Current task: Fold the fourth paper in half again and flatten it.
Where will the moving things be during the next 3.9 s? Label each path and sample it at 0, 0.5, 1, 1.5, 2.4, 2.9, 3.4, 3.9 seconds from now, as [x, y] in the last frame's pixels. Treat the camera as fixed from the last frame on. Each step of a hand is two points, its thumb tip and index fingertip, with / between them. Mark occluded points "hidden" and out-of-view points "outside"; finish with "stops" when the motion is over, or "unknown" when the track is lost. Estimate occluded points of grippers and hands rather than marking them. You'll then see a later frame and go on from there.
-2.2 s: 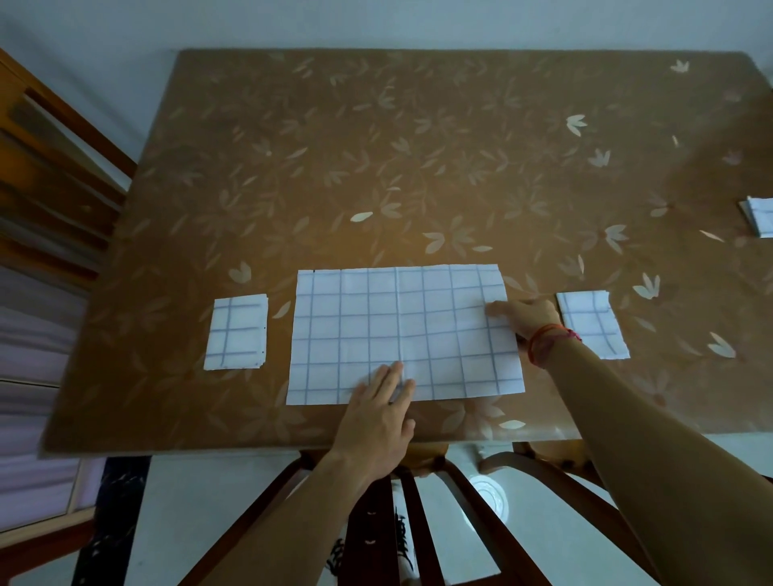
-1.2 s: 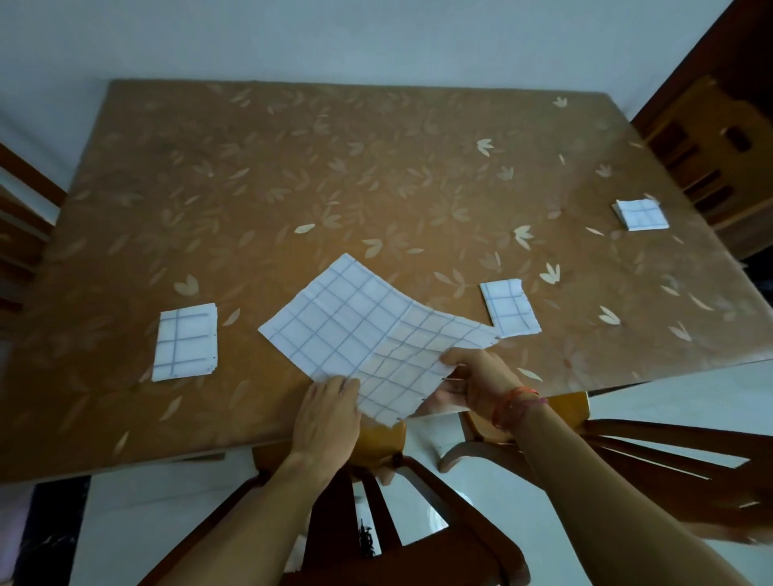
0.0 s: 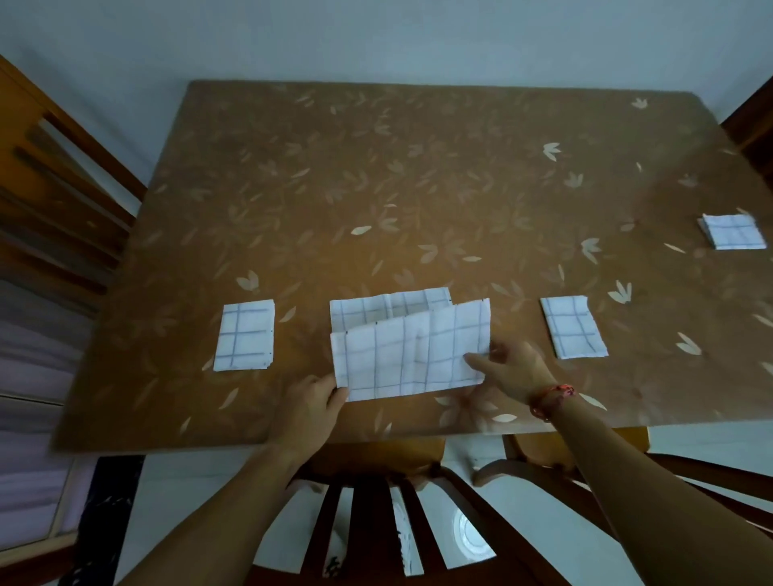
left hand: [344, 385]/[340, 399] [348, 386]/[336, 364] [350, 375]/[343, 359] [405, 428]/[393, 390] [374, 426]/[360, 389] [360, 435]/[345, 399] [398, 410]/[383, 373] [404, 411]/[395, 371]
right hand: [464, 360]/[472, 354] [464, 365]/[471, 359] [463, 356]/[471, 351] [410, 414]/[410, 377] [394, 449]/[411, 391] [434, 433]/[463, 368] [453, 387]/[457, 363] [471, 324]/[471, 343]

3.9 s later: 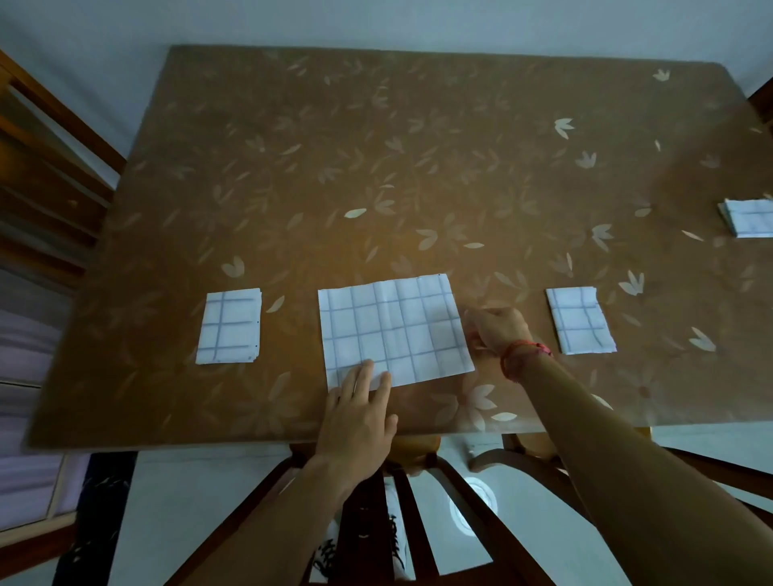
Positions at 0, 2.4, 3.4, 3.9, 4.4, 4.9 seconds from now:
white paper with blue grid pattern: [391, 331] [394, 388] [395, 353] stops
left hand: [397, 409]/[389, 366] [324, 440]/[362, 408] [348, 375]/[339, 362] [381, 410]/[383, 385] [377, 421]/[373, 384] [370, 423]/[359, 383]
right hand: [471, 317]/[471, 337] [463, 397]/[426, 398] [444, 356]/[450, 357] [417, 370]/[427, 348] [379, 436]/[387, 387] [393, 440]/[416, 385]

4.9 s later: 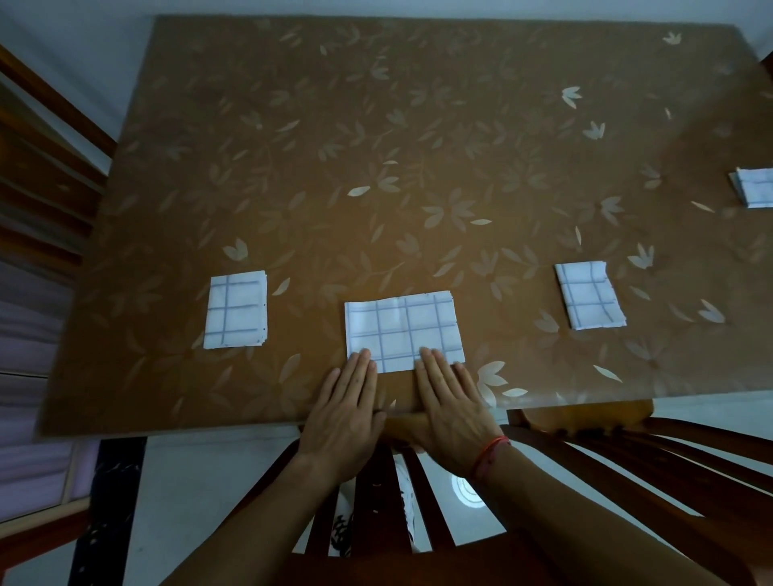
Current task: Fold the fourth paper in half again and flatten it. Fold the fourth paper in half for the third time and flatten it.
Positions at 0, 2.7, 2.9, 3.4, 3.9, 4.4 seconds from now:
white paper with blue grid pattern: [403, 332] [403, 335] [405, 335] [415, 355] [414, 376] [413, 354]
left hand: [382, 402]/[368, 363] [379, 391]/[383, 357] [376, 396]/[379, 358] [370, 409]/[382, 365] [375, 402]/[382, 393] [380, 367]/[378, 366]
right hand: [405, 418]/[426, 364] [418, 305]/[414, 304] [430, 314]/[432, 314] [433, 386]/[433, 381] [475, 409]/[440, 377] [437, 372]/[438, 371]

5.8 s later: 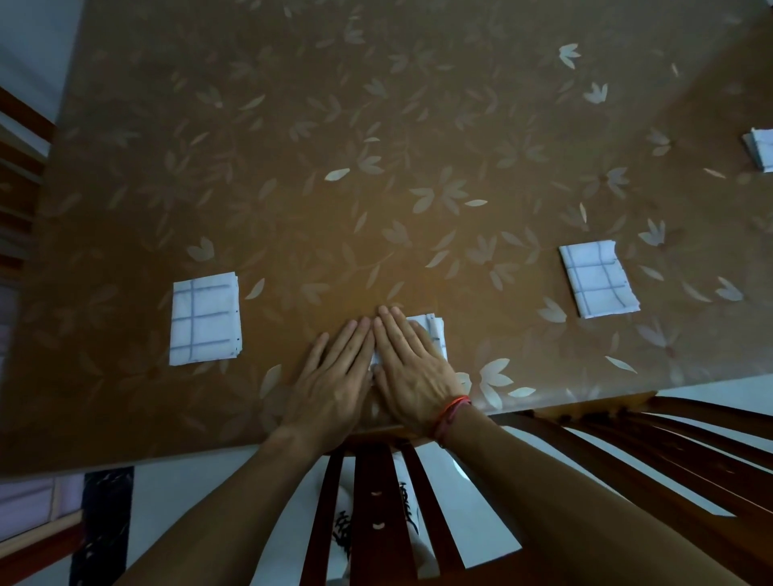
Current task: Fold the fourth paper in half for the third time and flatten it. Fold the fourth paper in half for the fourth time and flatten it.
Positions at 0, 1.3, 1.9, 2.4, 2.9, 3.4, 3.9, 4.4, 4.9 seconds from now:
white paper with blue grid pattern: [411, 338] [403, 354] [379, 361] [133, 404] outside outside outside outside outside
left hand: [367, 366]/[366, 331] [379, 338]/[383, 329] [348, 346]/[357, 348] [116, 424]/[114, 396] outside outside outside outside outside
right hand: [378, 361]/[382, 323] [413, 354]/[421, 304] [390, 335]/[377, 323] [218, 349]/[205, 370] outside outside outside outside outside

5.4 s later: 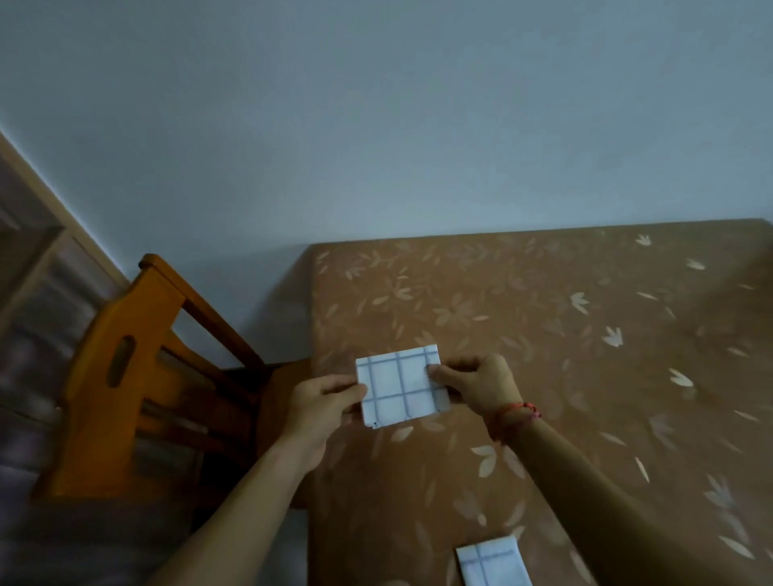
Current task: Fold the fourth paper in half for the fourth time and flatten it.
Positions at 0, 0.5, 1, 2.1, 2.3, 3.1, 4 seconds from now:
white paper with blue grid pattern: [402, 385] [403, 341] [400, 317] stops
left hand: [364, 389]/[363, 381] [374, 339]/[375, 332] [376, 317]/[372, 313] [382, 319]/[383, 305] [380, 321]/[380, 308] [366, 294]/[371, 288] [367, 313]/[369, 312]
right hand: [429, 368]/[432, 369] [429, 338]/[432, 338] [425, 310]/[426, 308] [388, 318]/[384, 299] [397, 319]/[400, 296] [427, 305]/[426, 314] [427, 296]/[419, 312]

